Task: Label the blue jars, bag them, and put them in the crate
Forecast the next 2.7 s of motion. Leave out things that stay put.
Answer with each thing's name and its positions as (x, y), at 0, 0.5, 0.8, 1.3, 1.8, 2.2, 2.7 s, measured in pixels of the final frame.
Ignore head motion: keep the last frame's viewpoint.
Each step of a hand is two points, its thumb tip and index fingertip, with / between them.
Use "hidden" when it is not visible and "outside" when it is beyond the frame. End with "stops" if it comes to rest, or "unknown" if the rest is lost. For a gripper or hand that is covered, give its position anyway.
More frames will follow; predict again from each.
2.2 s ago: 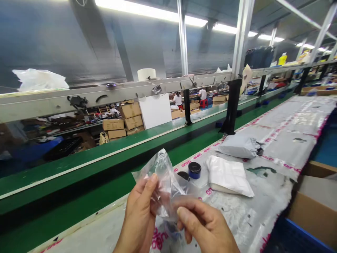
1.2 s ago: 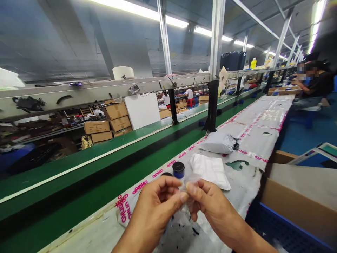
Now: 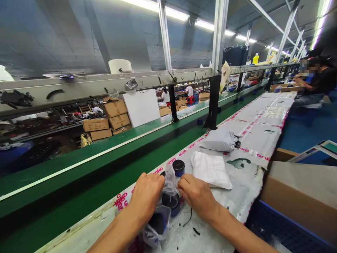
blue jar with black lid: (171, 203) (171, 203) (171, 203) (171, 203) (173, 200) (181, 194) (184, 192)
clear plastic bag: (170, 181) (172, 188) (173, 195) (172, 198) (172, 199) (179, 187) (183, 192)
left hand: (156, 187)/(161, 191) (156, 200)/(161, 205) (159, 203)/(160, 211) (160, 202)/(159, 211) (162, 201)/(159, 207) (171, 202)/(172, 205) (170, 191)/(171, 192)
right hand: (182, 184)/(180, 190) (187, 200)/(181, 200) (186, 204)/(184, 209) (185, 207)/(184, 211) (185, 208)/(185, 210) (192, 200)/(193, 204) (196, 188)/(195, 191)

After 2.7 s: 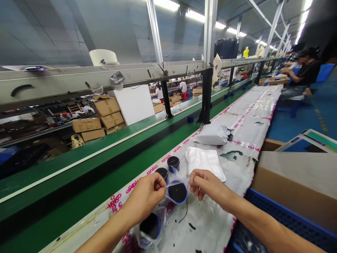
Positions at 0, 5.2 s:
right hand: (191, 185)/(190, 188) (274, 165)/(269, 161)

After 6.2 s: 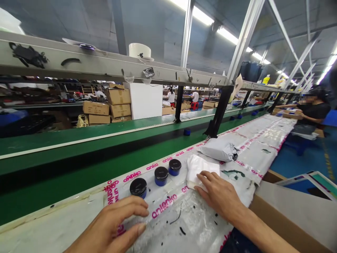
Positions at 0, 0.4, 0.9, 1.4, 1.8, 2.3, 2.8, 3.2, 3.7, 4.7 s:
clear plastic bag: hidden hidden hidden (212, 171) (188, 190) (153, 186) (137, 180) (130, 173) (135, 168) (140, 185)
left hand: (145, 221)/(149, 215) (175, 207)/(178, 207) (205, 195)/(204, 188) (202, 187)/(202, 189) (193, 185)/(182, 184) (159, 180)/(153, 178) (122, 180)/(123, 182) (125, 168)/(130, 167) (126, 176)/(128, 175) (122, 201)/(126, 205)
right hand: (199, 183)/(198, 181) (199, 179)/(200, 182) (204, 172)/(205, 176) (215, 166)/(217, 165) (188, 174)/(188, 177) (152, 169)/(157, 173) (150, 172)/(153, 168) (138, 175)/(132, 170) (147, 172)/(149, 177) (152, 200)/(150, 203)

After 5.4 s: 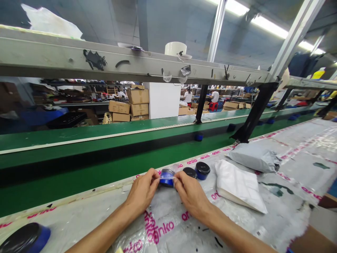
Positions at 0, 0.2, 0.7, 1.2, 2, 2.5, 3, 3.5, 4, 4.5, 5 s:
blue jar with black lid: (167, 179) (167, 182) (168, 187) (172, 182) stops
clear plastic bag: (167, 176) (167, 180) (167, 186) (173, 180) (174, 183) stops
clear plastic bag: hidden hidden hidden hidden hidden (261, 186) (235, 182) (208, 163) (194, 156) (193, 157) (193, 163)
left hand: (158, 178)/(159, 181) (159, 175)/(160, 178) (158, 173)/(158, 177) (168, 181)/(168, 165) (233, 189)/(234, 184) (249, 206)/(245, 198) (241, 171)/(226, 166) (193, 158)/(196, 162) (192, 153)/(187, 143) (183, 158)/(185, 158) (182, 165)/(182, 164)
right hand: (176, 178)/(175, 183) (177, 172)/(175, 177) (177, 185)/(173, 178) (179, 196)/(174, 195) (237, 181)/(235, 183) (264, 170)/(258, 176) (234, 161)/(230, 166) (223, 161)/(217, 166) (204, 163)/(199, 161) (200, 165)/(197, 166) (203, 176)/(199, 179)

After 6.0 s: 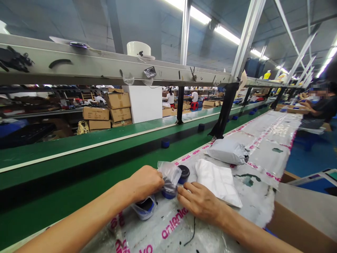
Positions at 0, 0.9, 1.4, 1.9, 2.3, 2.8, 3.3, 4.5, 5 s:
blue jar with black lid: (169, 188) (166, 176) (163, 173) (159, 179) (158, 188) (172, 185) stops
clear plastic bag: (169, 176) (165, 172) (162, 172) (157, 178) (157, 184) (174, 179) stops
clear plastic bag: hidden hidden hidden hidden hidden hidden hidden (227, 183) (216, 175)
left hand: (157, 185)/(155, 192) (160, 175)/(158, 178) (150, 167)/(150, 172) (147, 168)/(146, 174) (140, 171)/(136, 178) (151, 158)/(142, 168) (206, 185)/(200, 187) (215, 204)/(218, 197) (223, 169)/(206, 165)
right hand: (180, 197)/(182, 201) (176, 177)/(171, 175) (177, 164)/(172, 164) (160, 182)/(158, 173) (154, 181)/(153, 180) (208, 189)/(209, 184) (217, 188)/(212, 188) (226, 178)/(226, 186) (213, 167)/(214, 171)

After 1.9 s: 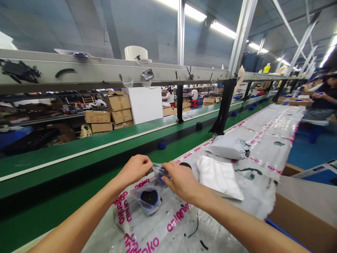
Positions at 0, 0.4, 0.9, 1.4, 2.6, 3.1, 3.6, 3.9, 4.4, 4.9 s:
blue jar with black lid: (162, 175) (160, 184) (171, 180) stops
clear plastic bag: (160, 174) (160, 179) (175, 173) stops
clear plastic bag: hidden hidden hidden hidden (227, 177) (216, 170) (196, 160) (196, 148) (186, 149) (183, 152)
left hand: (150, 166)/(150, 172) (144, 169)/(140, 176) (153, 156)/(146, 166) (207, 179)/(202, 181) (217, 198)/(220, 191) (222, 164)/(206, 160) (184, 158)/(187, 161) (188, 152)/(186, 151) (180, 154)/(182, 151) (176, 156)/(181, 151)
right hand: (164, 179)/(161, 171) (158, 178)/(157, 177) (210, 184)/(210, 180) (219, 182)/(214, 183) (227, 172)/(227, 180) (213, 162)/(214, 166) (210, 160)/(205, 164) (204, 160)/(200, 162) (197, 156)/(194, 157) (191, 157)/(189, 148)

